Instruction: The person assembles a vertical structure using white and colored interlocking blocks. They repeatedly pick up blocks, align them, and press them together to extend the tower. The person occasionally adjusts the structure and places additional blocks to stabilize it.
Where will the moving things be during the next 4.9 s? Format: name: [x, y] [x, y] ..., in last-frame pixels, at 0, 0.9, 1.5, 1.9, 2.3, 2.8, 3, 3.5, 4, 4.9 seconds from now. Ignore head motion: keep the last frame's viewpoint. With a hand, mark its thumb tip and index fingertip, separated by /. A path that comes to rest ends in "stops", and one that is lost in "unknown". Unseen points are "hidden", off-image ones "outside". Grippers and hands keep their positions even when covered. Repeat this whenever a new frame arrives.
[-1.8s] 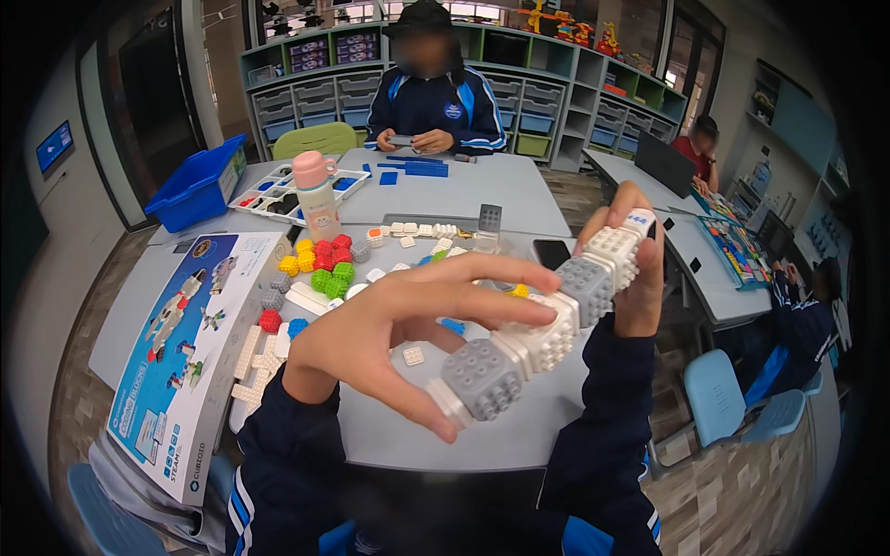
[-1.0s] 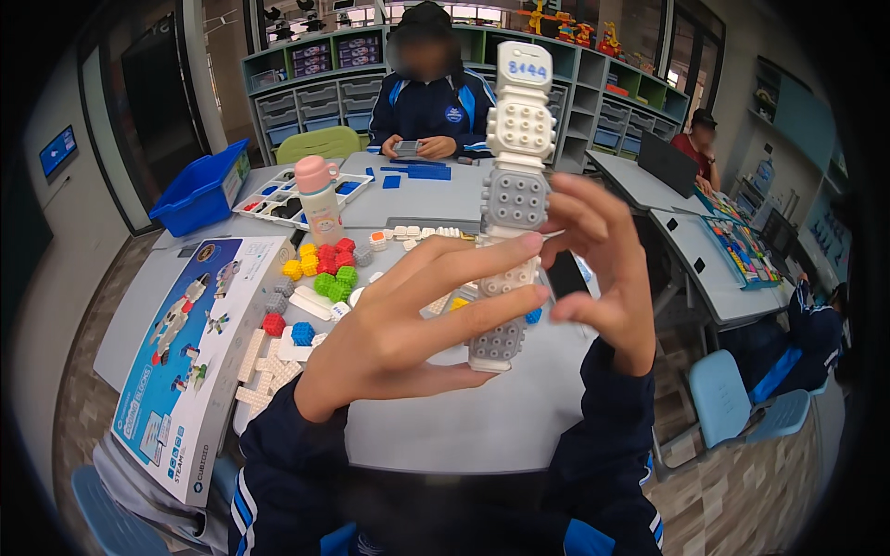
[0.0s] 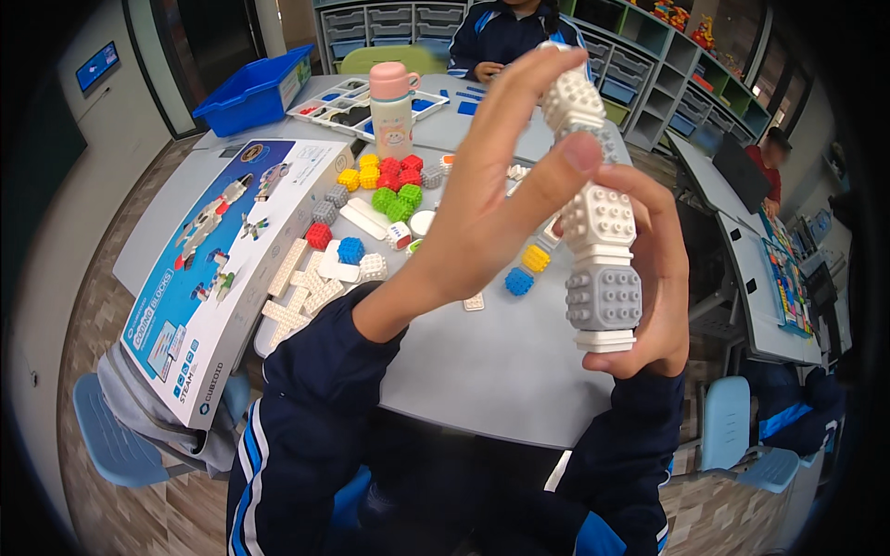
white and grey block tower: [595, 202] [685, 157] [720, 185] [749, 198] [749, 201] [746, 197] [746, 196] [747, 199] [746, 204] [668, 207]
white studded cube: hidden [473, 268] [530, 208] [586, 255] [590, 262] [594, 277] [594, 274] [593, 277] [587, 273] [512, 286]
left hand: [591, 162]/[576, 69] [477, 299]/[487, 252] [536, 250]/[535, 184] [591, 287]/[598, 209] [591, 290]/[599, 215] [599, 306]/[600, 233] [599, 300]/[600, 226] [595, 303]/[595, 228] [595, 296]/[596, 220] [342, 189]/[410, 105]
right hand: [570, 364]/[596, 168] [703, 261]/[686, 121] [665, 255]/[722, 159] [683, 242]/[751, 175] [675, 241]/[744, 177] [672, 237]/[737, 173] [670, 240]/[736, 174] [666, 243]/[739, 175] [663, 247]/[738, 179] [571, 267]/[662, 197]

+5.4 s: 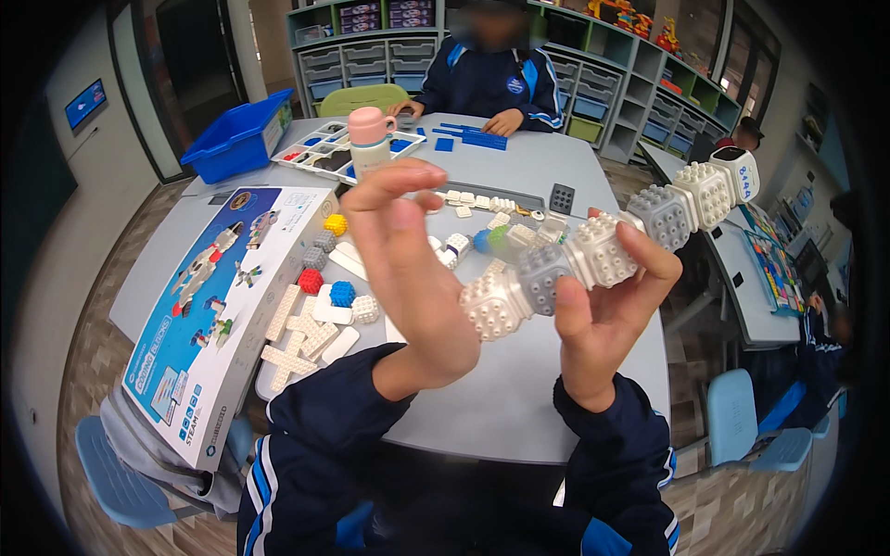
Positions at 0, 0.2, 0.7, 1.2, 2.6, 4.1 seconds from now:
white and grey block tower: [633, 235] [643, 209] [631, 223] [655, 263] [754, 270] [713, 213]
white studded cube: [491, 306] [533, 314] [567, 333] [598, 351] [705, 329] [643, 292]
black block: hidden [419, 288] [419, 288] [419, 288] hidden [629, 274]
left hand: [401, 208]/[413, 166] [494, 235]/[535, 191] [514, 268]/[526, 217] [640, 362]/[671, 268] [429, 282]/[424, 267] [602, 319]/[598, 276]
right hand: [545, 293]/[630, 225] [606, 266]/[649, 200] [640, 265]/[659, 210] [683, 313]/[681, 194] [774, 271]/[752, 207] [714, 218]/[733, 175]

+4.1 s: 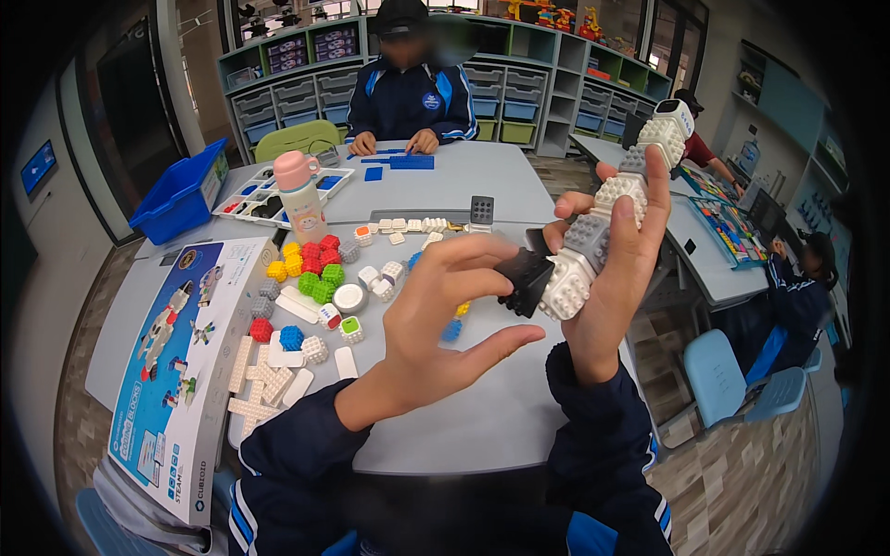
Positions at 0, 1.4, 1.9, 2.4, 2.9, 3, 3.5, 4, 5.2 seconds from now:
white and grey block tower: [626, 192] [641, 195] [599, 198] [664, 204] [668, 205] [671, 207] [665, 207] [677, 217] [680, 218]
white studded cube: [565, 288] [570, 282] [548, 292] [618, 265] [613, 261] [612, 261] [567, 281] stops
small white square connector: hidden hidden [449, 332] [552, 301] [563, 294] [558, 295] [532, 291] stops
black block: [524, 278] [412, 378] [415, 391] stops
left hand: [526, 322]/[506, 284] [420, 384]/[415, 358] [457, 347]/[451, 319] [579, 323]/[557, 274] [576, 326]/[559, 280] [569, 322]/[553, 277] [533, 314]/[523, 258] [532, 309]/[525, 263] [524, 314]/[529, 259]
right hand: [625, 197]/[645, 148] [620, 196]/[654, 144] [588, 207]/[609, 149] [669, 206]/[680, 166] [671, 206]/[684, 173] [670, 208]/[686, 173] [636, 215]/[687, 178] [637, 222]/[700, 185] [630, 229]/[702, 188]

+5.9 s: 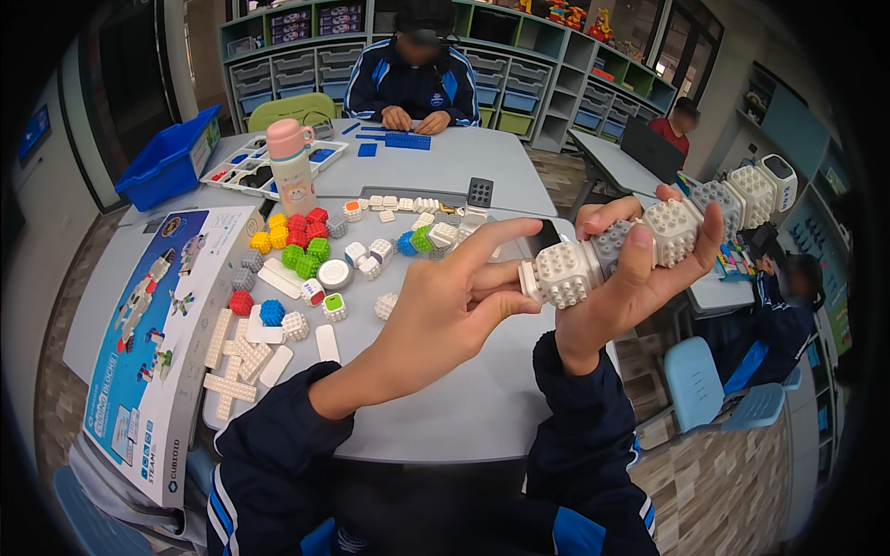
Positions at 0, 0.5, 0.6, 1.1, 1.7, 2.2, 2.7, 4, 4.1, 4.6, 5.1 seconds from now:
white and grey block tower: [690, 222] [694, 223] [696, 221] [662, 202] [556, 251] [493, 302] [485, 304] [484, 308] stops
white studded cube: [563, 274] [567, 281] [569, 282] [561, 290] [454, 347] [443, 368] [430, 373] [425, 369] [425, 369] [424, 372] [421, 376]
small white square connector: [528, 282] [532, 290] [534, 292] [532, 306] [442, 363] hidden hidden [413, 383] stops
black block: [399, 375] [399, 375] [399, 375] [399, 375] [399, 375] [417, 383] [413, 390] [397, 393] stops
left hand: [520, 306]/[527, 227] [520, 309]/[534, 226] [521, 312]/[536, 230] [524, 320]/[544, 253] [410, 392]/[391, 345] [426, 395]/[414, 366] [422, 398]/[414, 375] [414, 396]/[408, 377] stops
right hand: [641, 223]/[714, 198] [647, 233]/[724, 198] [644, 238]/[724, 197] [628, 225]/[684, 180] [485, 294]/[553, 231] [453, 327]/[475, 297] [448, 329]/[471, 293] [450, 325]/[475, 291] [449, 325]/[475, 290] [446, 328]/[473, 291] [441, 330]/[470, 293]

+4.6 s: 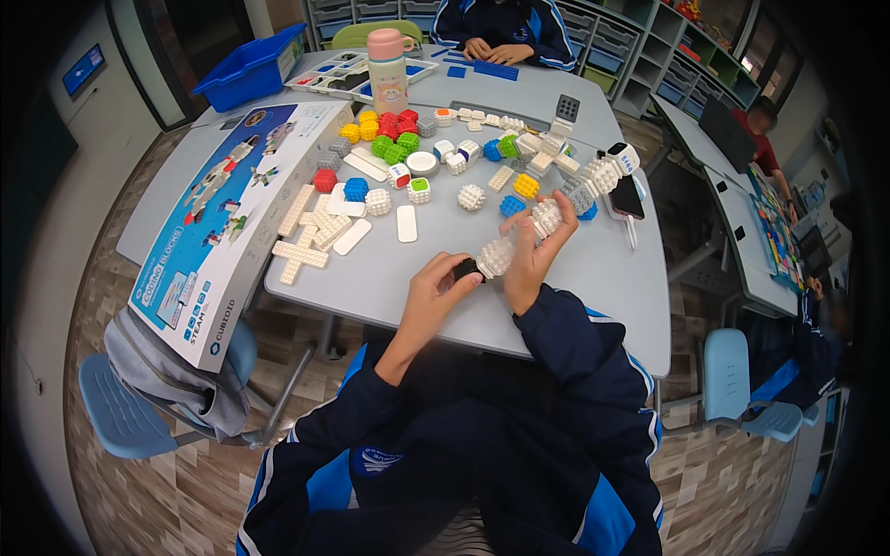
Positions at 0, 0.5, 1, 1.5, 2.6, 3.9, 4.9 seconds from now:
white and grey block tower: [560, 207] [557, 208] [561, 203] [564, 205] [536, 174] [592, 174] [578, 172]
white studded cube: [496, 257] [493, 259] [496, 257] [503, 260] [486, 243] [535, 235] [525, 231]
black block: [466, 270] [464, 271] [467, 270] [478, 272] [467, 260] [515, 253] [506, 248]
white cube with purple face: [469, 150] [469, 150] [469, 150] [469, 150] [469, 150] [472, 184] [465, 254]
left hand: [478, 280]/[477, 264] [477, 281]/[477, 265] [480, 280]/[478, 263] [486, 284]/[486, 269] [478, 272]/[475, 248] [487, 206]/[473, 166] [485, 262]/[470, 237]
right hand: [525, 218]/[553, 190] [520, 218]/[551, 190] [522, 217]/[552, 190] [527, 221]/[556, 191] [542, 219]/[554, 196] [560, 203]/[562, 180] [545, 197]/[545, 186]

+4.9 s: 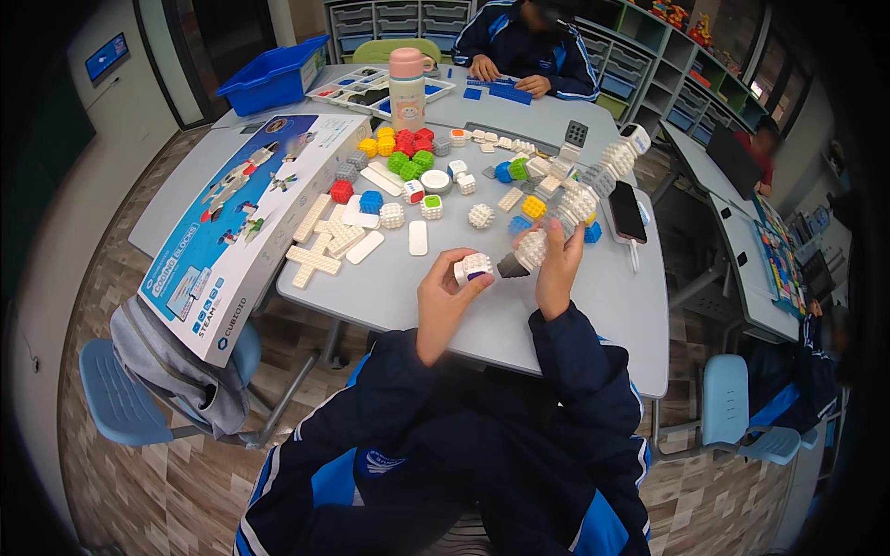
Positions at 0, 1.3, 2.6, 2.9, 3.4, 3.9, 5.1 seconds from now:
white and grey block tower: [584, 195] [577, 186] [594, 185] [593, 185] [580, 185] [552, 185] [545, 186]
black block: [512, 265] [521, 278] [531, 268] [529, 268] [524, 275] [523, 286] [522, 288]
small white square connector: [487, 147] [487, 147] hidden hidden [464, 182] [508, 281] [509, 284]
left hand: [491, 278]/[479, 254] [454, 281]/[442, 257] [488, 146]/[488, 143] [484, 166]/[484, 161] [483, 189]/[490, 170] [508, 293]/[508, 274] [482, 286]/[472, 260]
right hand: [552, 218]/[552, 207] [545, 221]/[551, 208] [557, 216]/[568, 206] [557, 216]/[565, 210] [549, 219]/[555, 208] [533, 227]/[532, 214] [526, 229]/[530, 213]

